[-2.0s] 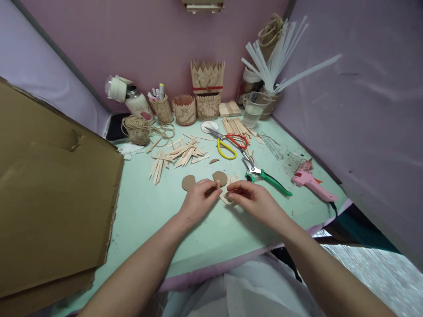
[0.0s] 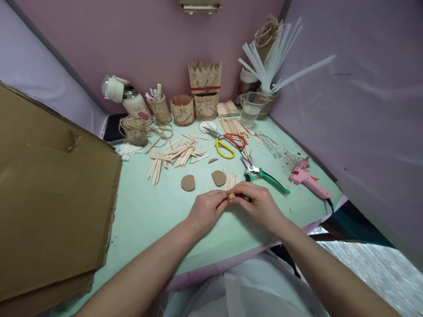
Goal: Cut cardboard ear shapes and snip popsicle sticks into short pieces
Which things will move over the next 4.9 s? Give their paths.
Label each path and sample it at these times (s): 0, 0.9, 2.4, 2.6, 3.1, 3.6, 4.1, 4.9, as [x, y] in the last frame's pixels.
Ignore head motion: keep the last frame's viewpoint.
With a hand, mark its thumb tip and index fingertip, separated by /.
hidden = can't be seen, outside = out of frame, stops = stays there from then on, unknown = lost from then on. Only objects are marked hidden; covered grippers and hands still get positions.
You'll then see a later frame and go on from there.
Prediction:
green-handled pruning shears: [258, 173] [255, 174] [258, 218] [258, 224] [245, 223] [245, 222] [246, 223] [260, 179]
right hand: [232, 197]/[226, 197] [246, 195]/[269, 170] [263, 230]/[244, 218] [259, 240]/[256, 205] [255, 240]/[252, 204] [252, 240]/[251, 204] [256, 241]/[252, 217] [256, 189]/[266, 173]

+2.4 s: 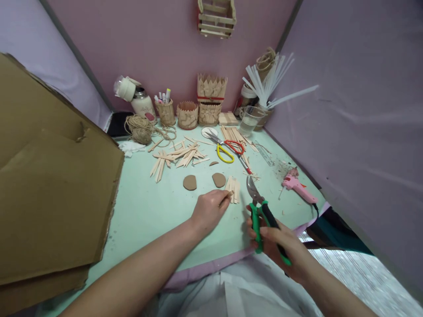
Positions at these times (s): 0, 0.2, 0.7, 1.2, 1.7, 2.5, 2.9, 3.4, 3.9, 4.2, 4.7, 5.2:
green-handled pruning shears: [260, 211] [259, 217] [247, 217] [247, 216] [247, 217] [258, 182] [261, 178] stops
small stack of short popsicle stick pieces: [230, 195] [230, 194] [228, 195] [228, 196] [229, 197] [226, 191] [218, 184] [217, 183] [223, 194] [224, 197] [225, 197] [230, 195]
left hand: [227, 197]/[233, 197] [228, 197]/[232, 196] [226, 198]/[232, 198] [227, 199]/[231, 200] [228, 199]/[231, 201] [225, 195]/[228, 194] [222, 188]/[222, 192] [222, 186]/[222, 186] [230, 192]/[229, 194] [229, 194]/[230, 197] [228, 194]/[230, 196] [227, 199]/[232, 200]
right hand: [261, 226]/[244, 216] [258, 236]/[254, 204] [253, 236]/[251, 203] [251, 236]/[250, 203] [254, 237]/[250, 216] [254, 192]/[263, 178] [231, 198]/[233, 172] [228, 196]/[230, 168] [234, 199]/[238, 168] [229, 209]/[233, 171] [228, 211]/[232, 176] [233, 204]/[232, 187]

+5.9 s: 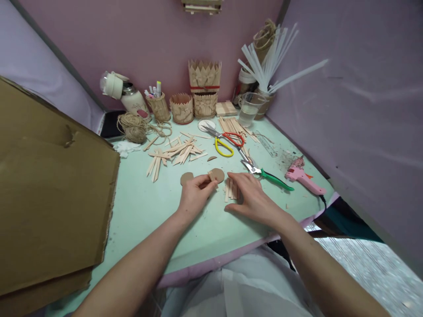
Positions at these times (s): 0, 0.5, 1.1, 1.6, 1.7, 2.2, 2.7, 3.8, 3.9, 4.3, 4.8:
green-handled pruning shears: [259, 173] [259, 173] [259, 173] [259, 173] [259, 173] [259, 173] hidden [244, 212] stops
small stack of short popsicle stick pieces: [213, 179] [219, 192] [223, 195] [229, 191] [229, 190] [229, 192] hidden [224, 191] stops
left hand: [216, 182]/[218, 180] [225, 193]/[226, 191] [229, 196]/[229, 195] stops
right hand: [229, 204]/[226, 175] [229, 205]/[231, 166] [227, 211]/[228, 171] [227, 194]/[224, 191] [227, 193]/[225, 193] [234, 186]/[237, 164] [228, 187]/[223, 167] [248, 233]/[249, 205] [247, 233]/[249, 205] [245, 234]/[247, 206] [252, 235]/[252, 225]

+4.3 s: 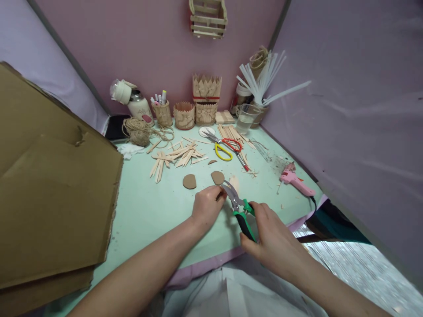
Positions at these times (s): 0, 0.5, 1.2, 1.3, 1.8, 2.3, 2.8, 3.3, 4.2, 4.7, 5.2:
green-handled pruning shears: [241, 210] [244, 211] [243, 209] [243, 210] [249, 208] [257, 177] [254, 167] stops
right hand: [246, 230]/[246, 205] [252, 232]/[252, 221] [247, 225]/[249, 215] [244, 226]/[250, 215] [255, 222]/[257, 215] [249, 181]/[256, 175] [233, 195]/[231, 170] [234, 199]/[237, 162] [231, 198]/[229, 176] [227, 193]/[226, 192] [227, 192]/[225, 190]

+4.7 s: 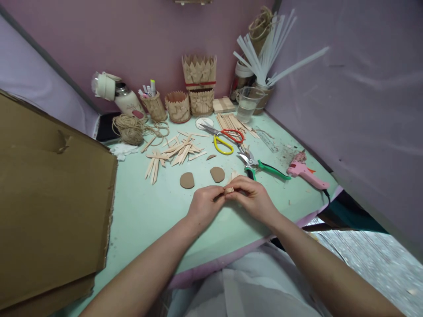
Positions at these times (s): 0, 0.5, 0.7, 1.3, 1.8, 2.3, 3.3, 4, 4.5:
green-handled pruning shears: [255, 166] [255, 166] [255, 166] [255, 166] [252, 167] [256, 180] [240, 210] [249, 215] [260, 176]
right hand: [226, 193]/[224, 192] [225, 193]/[223, 191] [225, 193]/[223, 192] [225, 195]/[223, 190] [243, 187]/[266, 161] [256, 201]/[263, 182] [250, 234]/[252, 218] [257, 236]/[257, 226] [256, 188]/[261, 175]

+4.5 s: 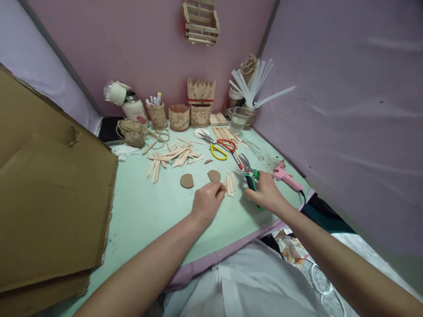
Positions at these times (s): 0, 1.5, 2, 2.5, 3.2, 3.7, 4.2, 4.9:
green-handled pruning shears: [251, 176] [247, 169] [247, 169] [247, 169] [247, 169] [246, 174] [250, 177] [238, 201]
right hand: [248, 186]/[252, 176] [224, 212]/[227, 164] [226, 211]/[232, 163] [228, 188]/[225, 184] [227, 187]/[225, 188] [240, 191]/[256, 166] [251, 194]/[259, 174] [249, 224]/[246, 205]

